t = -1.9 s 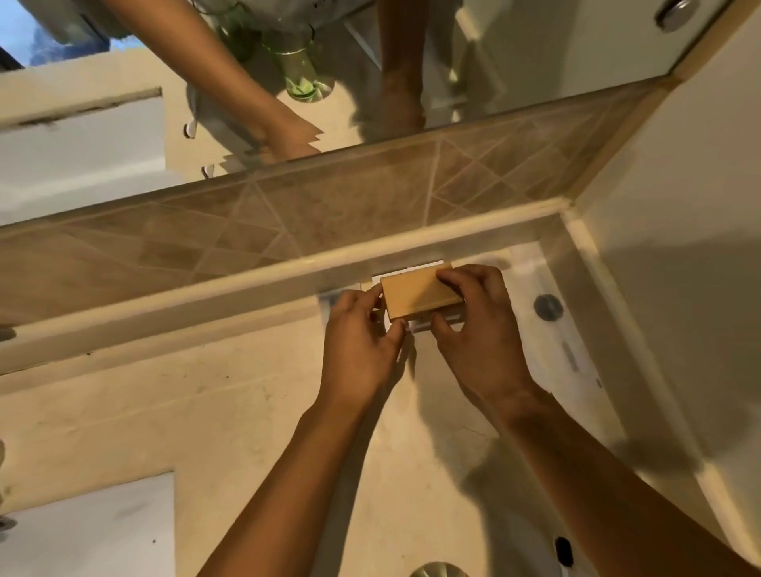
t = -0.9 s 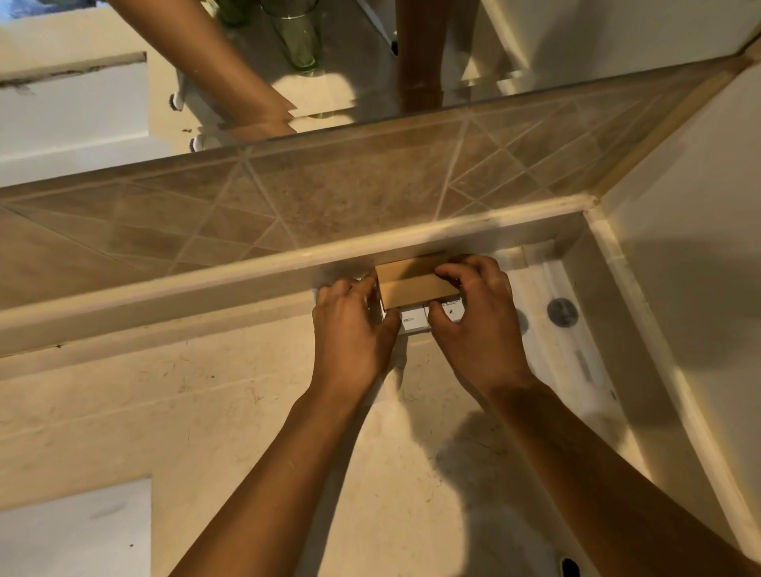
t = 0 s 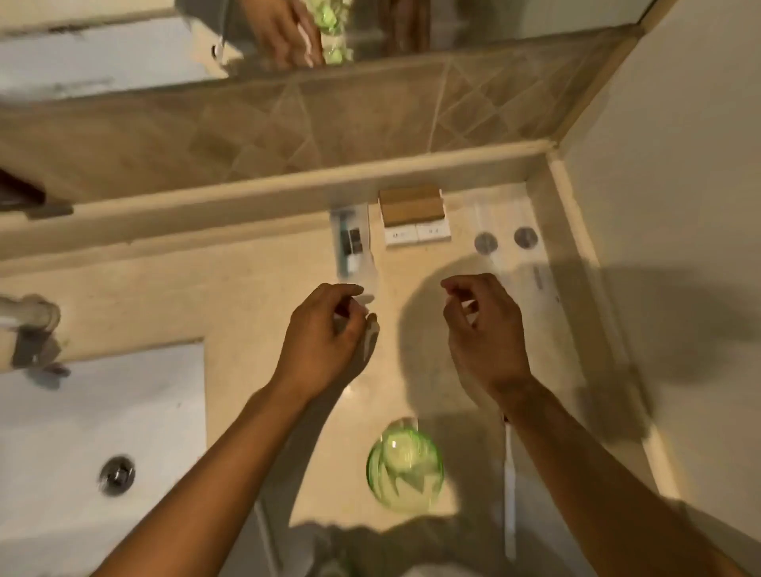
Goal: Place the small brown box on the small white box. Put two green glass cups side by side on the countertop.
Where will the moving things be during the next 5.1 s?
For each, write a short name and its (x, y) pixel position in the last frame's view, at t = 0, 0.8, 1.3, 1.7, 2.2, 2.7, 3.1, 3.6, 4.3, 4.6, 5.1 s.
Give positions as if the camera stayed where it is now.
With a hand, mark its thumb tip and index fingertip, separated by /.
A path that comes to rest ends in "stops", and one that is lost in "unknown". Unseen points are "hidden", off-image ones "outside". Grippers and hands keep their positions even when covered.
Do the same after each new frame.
green glass cup: (404, 468) (409, 418) (379, 382) (320, 301) (306, 242) (304, 227) (302, 225) (294, 223) stops
green glass cup: hidden outside outside outside outside outside outside outside outside outside (320, 565)
left hand: (358, 307)/(362, 291) (382, 533)/(390, 472) (341, 469)/(337, 435) (272, 355)/(259, 323) (264, 271)/(259, 252) (271, 251)/(262, 231) (270, 251)/(265, 232) (264, 254)/(259, 240) (233, 551)/(249, 542) outside outside
right hand: (452, 300)/(444, 284) (409, 514)/(411, 449) (378, 477)/(393, 400) (296, 364)/(323, 308) (293, 273)/(300, 243) (295, 257)/(311, 220) (297, 254)/(312, 217) (297, 275)/(309, 220) (390, 520)/(360, 504) outside/(352, 564) outside/(320, 562)

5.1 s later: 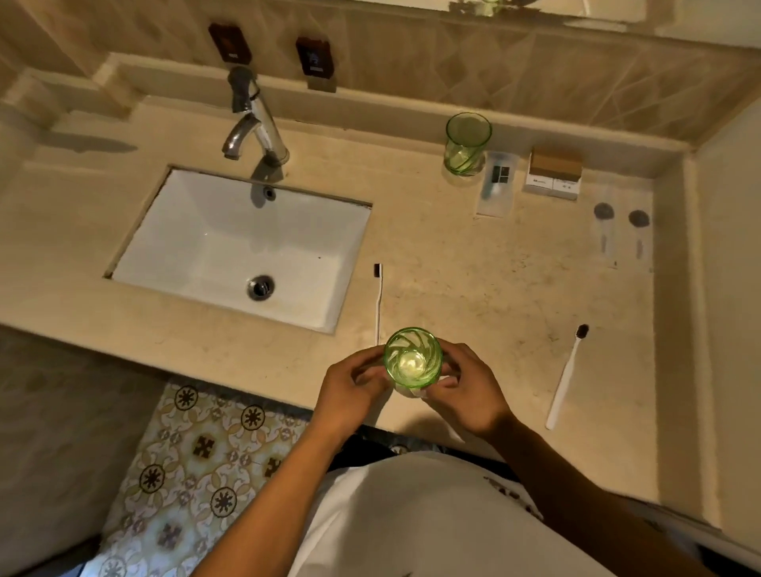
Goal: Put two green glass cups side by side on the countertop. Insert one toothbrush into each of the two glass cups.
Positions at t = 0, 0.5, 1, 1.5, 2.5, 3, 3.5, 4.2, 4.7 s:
green glass cup: (413, 359) (388, 265) (403, 186) (416, 152) (413, 136) stops
white toothbrush with black bristles: (566, 377) (566, 377) (566, 377) (566, 377) (566, 377) (566, 377) (566, 377) (556, 380) (504, 206)
left hand: (384, 373)/(386, 346) (355, 273)/(357, 245) (376, 196)/(384, 164) (392, 157)/(396, 131) (390, 149)/(394, 123) (389, 147)/(388, 122) (401, 227)/(410, 218) (435, 234)/(440, 219) (419, 213)/(407, 191)
right hand: (421, 387)/(426, 340) (380, 289)/(406, 255) (395, 192)/(415, 174) (413, 159)/(428, 138) (406, 148)/(421, 133) (408, 154)/(427, 138) (452, 241)/(453, 233) (553, 376)/(565, 378) (504, 202)/(503, 209)

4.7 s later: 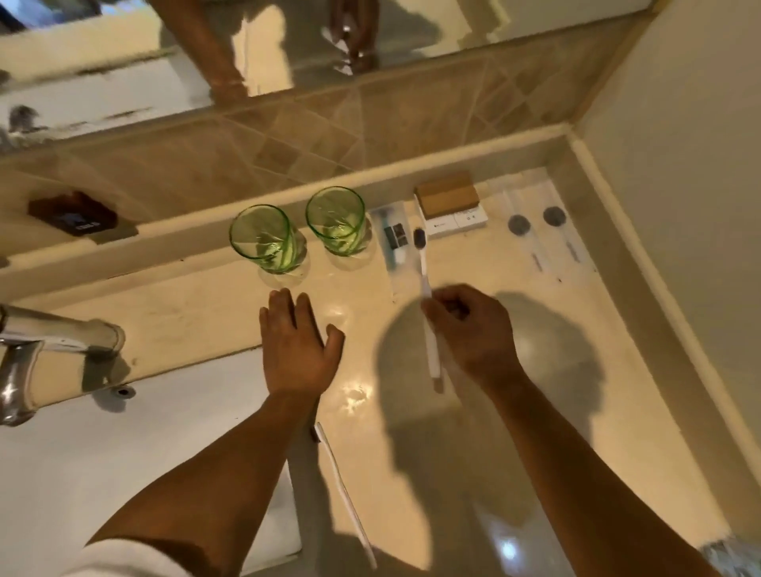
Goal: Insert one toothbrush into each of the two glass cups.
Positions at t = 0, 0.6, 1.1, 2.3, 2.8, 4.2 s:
white toothbrush with black bristles: (427, 301) (364, 142) (349, 183) stops
white toothbrush with black bristles: (345, 494) (345, 494) (345, 494) (345, 494) (345, 494) (310, 233)
right hand: (426, 301)/(428, 308) (357, 151)/(363, 157) (348, 189)/(348, 197) (358, 177)/(358, 182) (390, 234)/(387, 247) (304, 232)/(303, 231)

